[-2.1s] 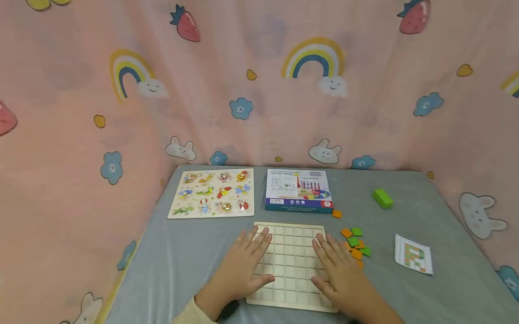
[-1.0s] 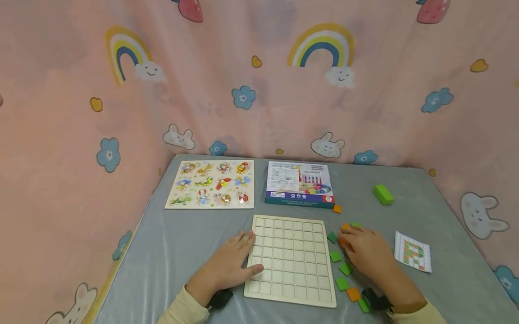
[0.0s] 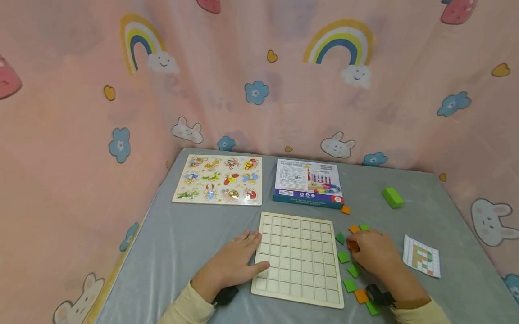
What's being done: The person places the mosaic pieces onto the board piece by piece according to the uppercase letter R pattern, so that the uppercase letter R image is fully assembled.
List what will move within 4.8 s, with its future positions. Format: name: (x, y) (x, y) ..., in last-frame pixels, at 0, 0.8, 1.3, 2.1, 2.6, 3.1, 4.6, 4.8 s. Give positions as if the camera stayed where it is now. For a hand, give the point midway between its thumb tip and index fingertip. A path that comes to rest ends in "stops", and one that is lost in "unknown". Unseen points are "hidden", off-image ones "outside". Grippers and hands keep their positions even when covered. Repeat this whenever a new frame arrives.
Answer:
orange square tile: (354, 246) (297, 223) (284, 224) (286, 231) stops
orange square tile: (354, 229) (354, 229) (354, 229) (354, 229) (352, 229) (353, 230) (299, 228) (296, 228)
right hand: (355, 245) (301, 224) (288, 226) (299, 227) (361, 227) (362, 234) (306, 232) (305, 233)

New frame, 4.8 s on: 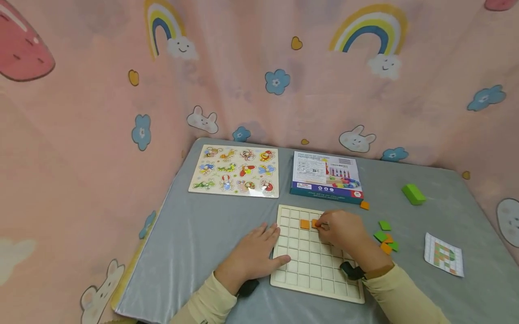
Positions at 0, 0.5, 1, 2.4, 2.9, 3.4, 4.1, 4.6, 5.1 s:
green square tile: hidden hidden hidden hidden (394, 246) (397, 236) (368, 233) (347, 232) (327, 228)
right hand: (324, 229) (322, 233) (344, 226) (394, 237) (400, 246) (405, 239) (375, 233) (355, 233) (336, 233)

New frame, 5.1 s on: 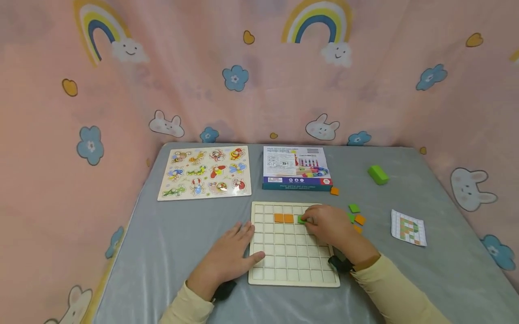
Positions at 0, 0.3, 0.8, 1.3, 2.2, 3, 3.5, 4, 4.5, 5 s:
dark green quarter-circle tile: hidden hidden hidden (331, 219) (312, 219) (307, 219) stops
green square tile: (352, 218) (352, 218) (352, 218) (352, 218) (352, 218) (352, 218) (352, 218) (350, 217) (332, 223) (299, 227)
right hand: (310, 223) (306, 224) (328, 214) (340, 220) (320, 221) (314, 220) (358, 200) (357, 220) (339, 224) (308, 233)

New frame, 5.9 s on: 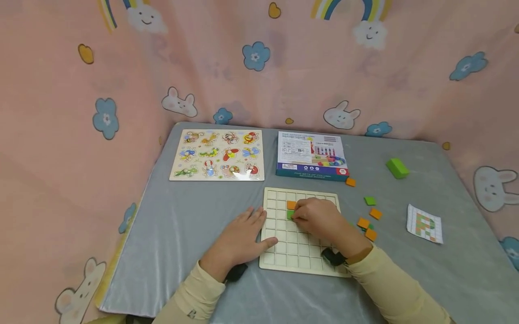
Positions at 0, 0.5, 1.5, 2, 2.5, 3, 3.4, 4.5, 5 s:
orange square tile: (363, 223) (363, 223) (346, 228) (306, 226) (290, 224) stops
green square tile: (370, 201) (370, 201) (370, 201) (370, 201) (370, 201) (370, 201) (353, 208) (307, 227) (303, 228)
right hand: (299, 221) (320, 219) (350, 230) (314, 234) (299, 231) (321, 225) (362, 207) (314, 232) (314, 234)

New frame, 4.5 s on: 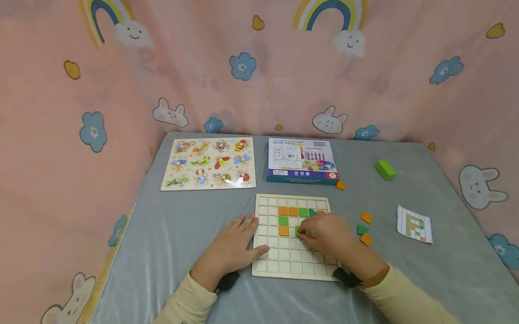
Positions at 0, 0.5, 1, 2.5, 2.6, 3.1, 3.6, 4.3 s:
right hand: (306, 236) (305, 238) (344, 249) (374, 272) (372, 272) (364, 270) stops

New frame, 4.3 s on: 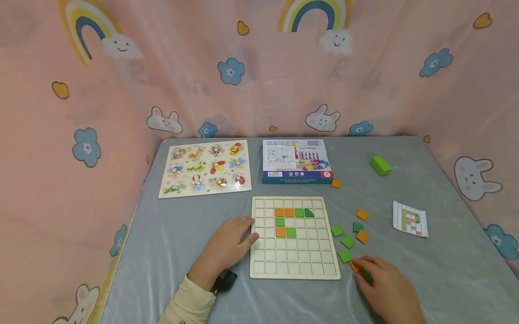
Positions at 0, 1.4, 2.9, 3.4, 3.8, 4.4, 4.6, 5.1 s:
green square tile: (345, 256) (345, 256) (342, 252) (338, 245) (309, 235) (301, 232) stops
right hand: (360, 269) (369, 261) (353, 262) (345, 247) (317, 235) (308, 233) (308, 238) (327, 232)

